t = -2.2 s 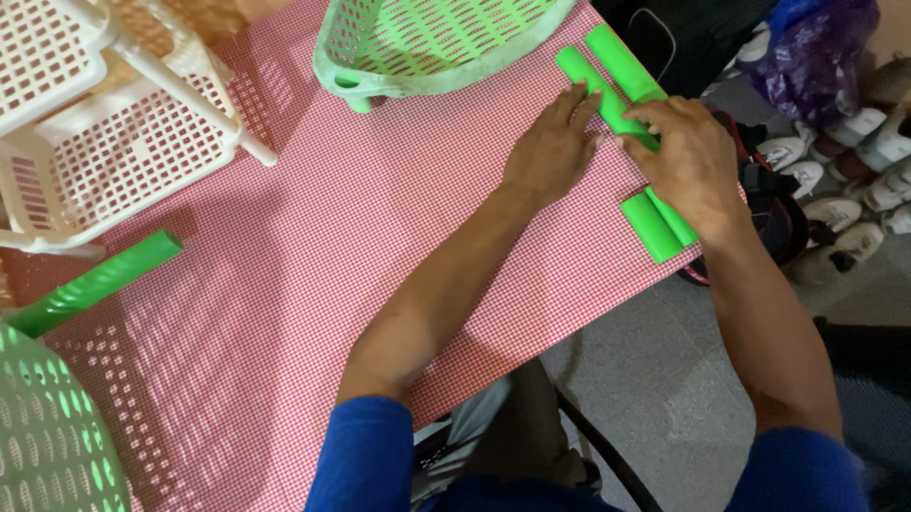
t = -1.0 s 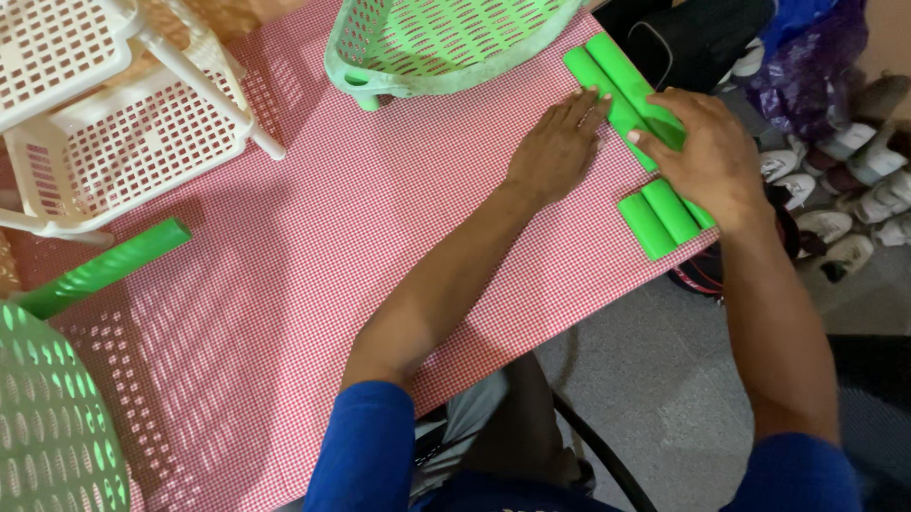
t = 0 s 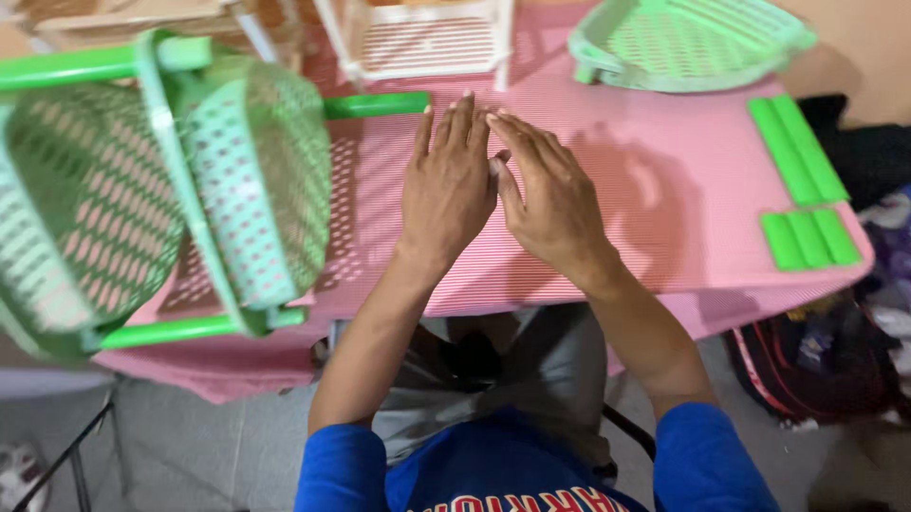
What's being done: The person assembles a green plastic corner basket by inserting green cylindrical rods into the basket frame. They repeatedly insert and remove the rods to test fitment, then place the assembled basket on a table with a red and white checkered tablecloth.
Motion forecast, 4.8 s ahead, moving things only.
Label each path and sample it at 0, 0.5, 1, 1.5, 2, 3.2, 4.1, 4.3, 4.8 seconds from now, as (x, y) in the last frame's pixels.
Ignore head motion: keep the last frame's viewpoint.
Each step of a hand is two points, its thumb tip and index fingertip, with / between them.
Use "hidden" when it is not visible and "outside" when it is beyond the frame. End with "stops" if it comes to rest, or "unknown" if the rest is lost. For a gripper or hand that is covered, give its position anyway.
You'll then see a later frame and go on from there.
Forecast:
green plastic two-tier corner basket rack: (164, 199) (164, 199) (164, 199) (252, 183) (367, 167) (406, 164) (412, 160) stops
long green cylindrical rod: (370, 105) (370, 105) (370, 105) (374, 97) (515, 113) (560, 106) (563, 93) stops
left hand: (493, 159)/(481, 106) (381, 217)/(358, 167) (242, 270)/(155, 231) (303, 250)/(266, 218) (447, 271)/(409, 222) (324, 288)/(268, 263) (318, 284)/(261, 257) (319, 284)/(264, 256) (315, 291)/(238, 268)
right hand: (494, 167)/(493, 116) (385, 210)/(368, 159) (238, 264)/(212, 190) (290, 249)/(278, 182) (423, 251)/(434, 192) (455, 255)/(462, 198) (435, 285)/(470, 220) (450, 280)/(472, 221) (428, 299)/(479, 229)

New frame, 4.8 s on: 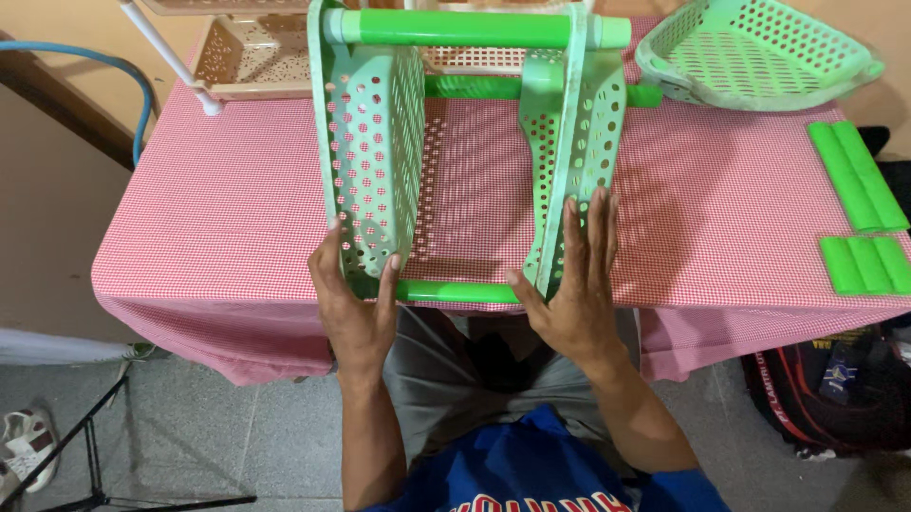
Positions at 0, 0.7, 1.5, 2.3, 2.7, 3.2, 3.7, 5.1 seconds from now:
green plastic two-tier corner basket rack: (470, 156) (467, 144) (487, 93) (476, 82) (474, 94) (493, 116) (495, 140) (469, 149)
long green cylindrical rod: (638, 95) (636, 114) (678, 143) (655, 197) (652, 233) (669, 271) (672, 284) (635, 280)
left hand: (396, 258)/(334, 225) (344, 240)/(356, 246) (490, 257)/(478, 242) (557, 235)/(562, 222) (613, 232)/(595, 197) (567, 237)/(551, 177) (559, 292)/(543, 243) (545, 292)/(514, 270)
right hand: (506, 276)/(572, 206) (519, 284)/(580, 249) (560, 209)/(620, 177) (571, 229)/(699, 187) (544, 257)/(637, 211) (586, 209)/(635, 174) (584, 196)/(622, 149) (545, 290)/(567, 268)

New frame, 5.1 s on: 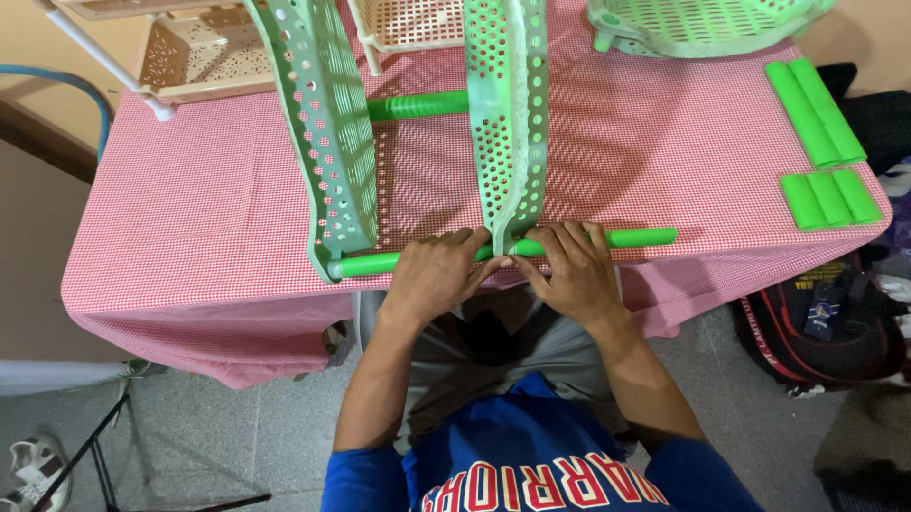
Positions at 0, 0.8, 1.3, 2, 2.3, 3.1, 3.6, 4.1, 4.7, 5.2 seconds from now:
green plastic two-tier corner basket rack: (420, 125) (420, 124) (405, 125) (377, 127) stops
long green cylindrical rod: (595, 240) (617, 236) (612, 235) (596, 234) (611, 236) (503, 224) (481, 225) (482, 229) (519, 234) (587, 194)
left hand: (510, 262)/(478, 244) (507, 265)/(482, 243) (494, 264)/(471, 244) (476, 261)/(448, 212) (537, 282)/(522, 239) (430, 251)/(411, 212) (419, 251)/(400, 217) (429, 264)/(413, 247) (496, 283)/(482, 243) (545, 196)/(529, 150)
right hand: (512, 260)/(531, 237) (518, 262)/(550, 238) (521, 263)/(548, 233) (531, 251)/(534, 224) (578, 262)/(605, 211) (584, 236)/(597, 194) (568, 232)/(573, 196) (567, 231)/(574, 215) (579, 222)/(580, 197) (644, 235)/(652, 212)

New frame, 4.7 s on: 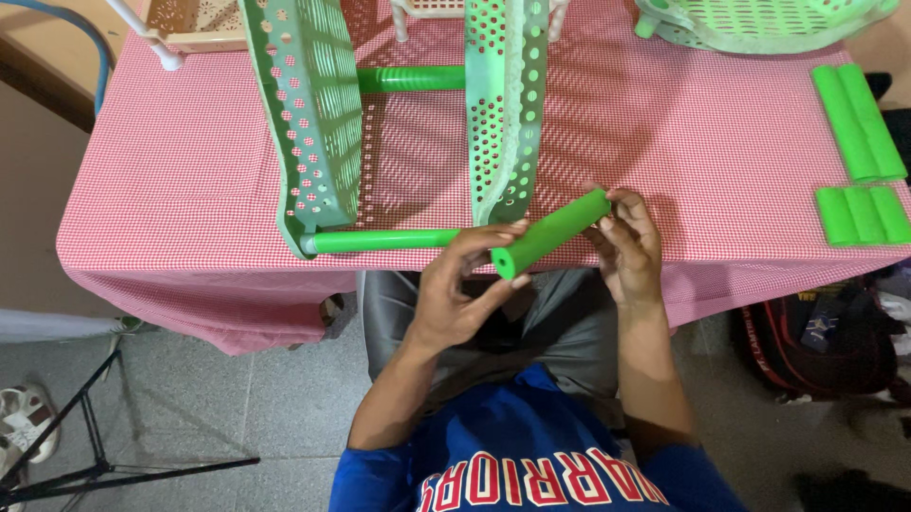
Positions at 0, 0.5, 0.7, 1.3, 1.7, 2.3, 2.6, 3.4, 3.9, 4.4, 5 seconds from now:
long green cylindrical rod: (552, 232) (619, 196) (656, 194) (768, 144) (829, 127) (813, 128) (812, 129) (810, 125) (823, 108) stops
left hand: (519, 280)/(510, 238) (580, 192)/(567, 141) (622, 163)/(608, 110) (745, 95)/(728, 48) (809, 74)/(792, 43) (789, 115)/(777, 69) (791, 126)/(784, 75) (796, 131)/(794, 81) (803, 130)/(813, 71) (599, 192)/(620, 105) (475, 242)/(454, 181)
right hand: (606, 219)/(610, 194) (673, 239)/(683, 215) (688, 272)/(713, 251) (773, 218)/(825, 199) (829, 182)/(871, 156) (822, 169)/(853, 150) (813, 169)/(845, 151) (810, 161)/(834, 150) (834, 135)/(874, 101) (619, 184)/(636, 130) (476, 232)/(512, 162)

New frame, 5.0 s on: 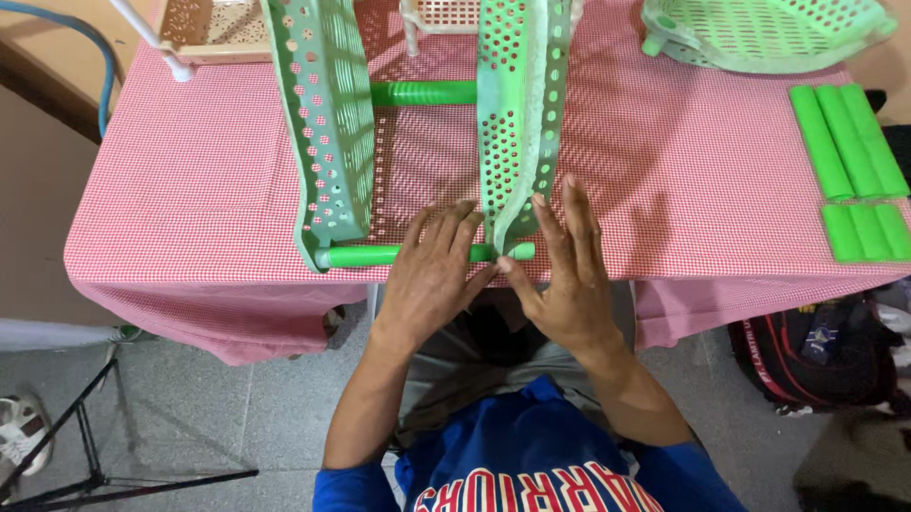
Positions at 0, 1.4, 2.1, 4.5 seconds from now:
green plastic two-tier corner basket rack: (420, 125) (502, 133) (500, 133) (488, 63)
left hand: (496, 269)/(478, 210) (540, 275)/(548, 247) (559, 276)/(548, 246) outside
right hand: (499, 261)/(540, 196) (564, 249)/(647, 192) (564, 244)/(635, 191) (629, 98)/(690, 53)

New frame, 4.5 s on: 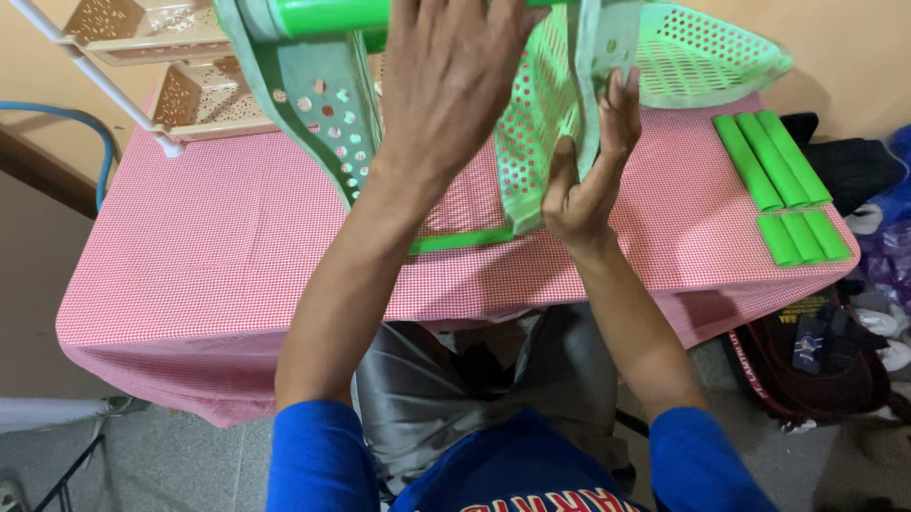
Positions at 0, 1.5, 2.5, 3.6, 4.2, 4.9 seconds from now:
green plastic two-tier corner basket rack: (441, 114) (451, 101) (446, 160) (446, 174) stops
left hand: (532, 27)/outside (566, 201)/(587, 140) (508, 297)/(522, 268) (498, 304)/(518, 270) (498, 307)/(510, 277) (510, 312)/(504, 281)
right hand: (564, 136)/(605, 96) (573, 225)/(597, 211) (530, 274)/(573, 211) (532, 267)/(565, 223) (533, 270)/(567, 225) (531, 275)/(563, 233)

